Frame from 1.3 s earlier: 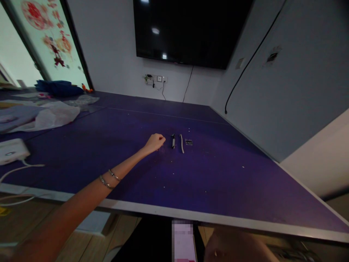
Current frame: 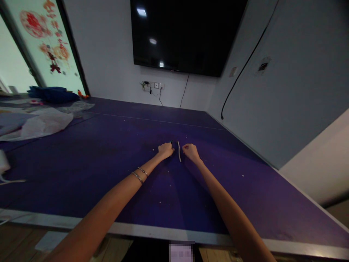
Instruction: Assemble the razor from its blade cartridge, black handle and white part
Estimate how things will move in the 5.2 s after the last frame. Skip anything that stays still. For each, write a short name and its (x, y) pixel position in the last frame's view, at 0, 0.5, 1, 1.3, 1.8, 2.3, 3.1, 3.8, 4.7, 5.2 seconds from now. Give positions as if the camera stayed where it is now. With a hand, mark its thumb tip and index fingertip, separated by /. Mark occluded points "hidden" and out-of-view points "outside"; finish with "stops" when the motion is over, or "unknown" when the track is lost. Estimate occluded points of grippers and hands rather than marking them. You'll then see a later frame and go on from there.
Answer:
white curved razor part: (179, 151) (179, 151) (179, 151) (179, 151) (179, 151) (179, 151) (178, 151) (185, 131) (185, 131) (188, 131)
small dark razor cap: (174, 139) (176, 136) (172, 141) (169, 143) (145, 139) (119, 131) stops
left hand: (174, 149)/(171, 149) (178, 143)/(178, 146) (165, 137)/(169, 141) (161, 137)/(166, 138) (156, 137)/(159, 135) (160, 140)/(164, 138) (173, 142)/(174, 141) stops
right hand: (183, 148)/(181, 149) (178, 137)/(175, 140) (176, 139)/(174, 143) (174, 142)/(173, 145) (172, 143)/(171, 145) (175, 138)/(174, 138) (177, 151)/(180, 151) (189, 136)/(187, 133) stops

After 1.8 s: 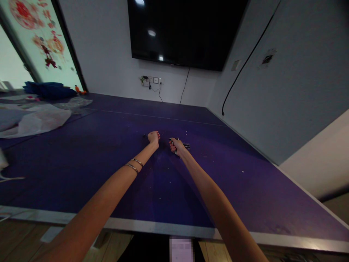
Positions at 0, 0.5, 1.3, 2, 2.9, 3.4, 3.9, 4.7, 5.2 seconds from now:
black razor handle: (174, 145) (174, 141) (171, 138) (171, 140) (172, 139) (172, 137) stops
white curved razor part: (179, 151) (179, 151) (178, 148) (185, 128) (184, 127) (187, 127) (190, 124) (174, 134) (177, 131)
small dark razor cap: (145, 135) (118, 128) stops
left hand: (155, 134)/(158, 132) (160, 136)/(163, 135) (173, 139)/(173, 137) (172, 140)/(174, 138) (174, 140)/(175, 137) (174, 140)/(175, 137) (173, 138)/(173, 136) stops
right hand: (171, 139)/(171, 141) (175, 134)/(173, 135) (177, 147)/(180, 147) (189, 132)/(187, 130) (190, 133)/(188, 130) (190, 133)/(188, 131) (190, 133)/(189, 131) (174, 139)/(174, 142) (175, 139)/(174, 141)

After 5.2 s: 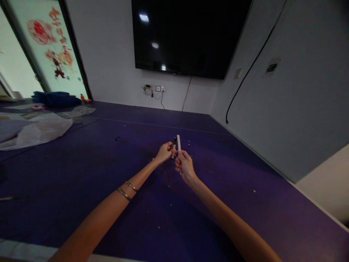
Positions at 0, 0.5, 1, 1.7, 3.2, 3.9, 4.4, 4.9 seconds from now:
white curved razor part: (180, 151) (177, 155) (187, 142) (182, 145) stops
right hand: (177, 153)/(177, 155) (177, 154)/(176, 156) (189, 141)/(190, 149) (182, 145)/(182, 140) (185, 143)/(182, 141) (186, 146)/(183, 142) stops

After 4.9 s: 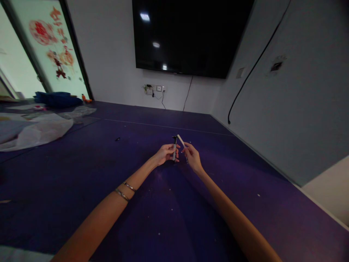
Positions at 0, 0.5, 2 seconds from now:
white curved razor part: (184, 145) (188, 153) (182, 169)
right hand: (186, 148)/(183, 143) (186, 147)/(184, 148) (191, 158)/(189, 158)

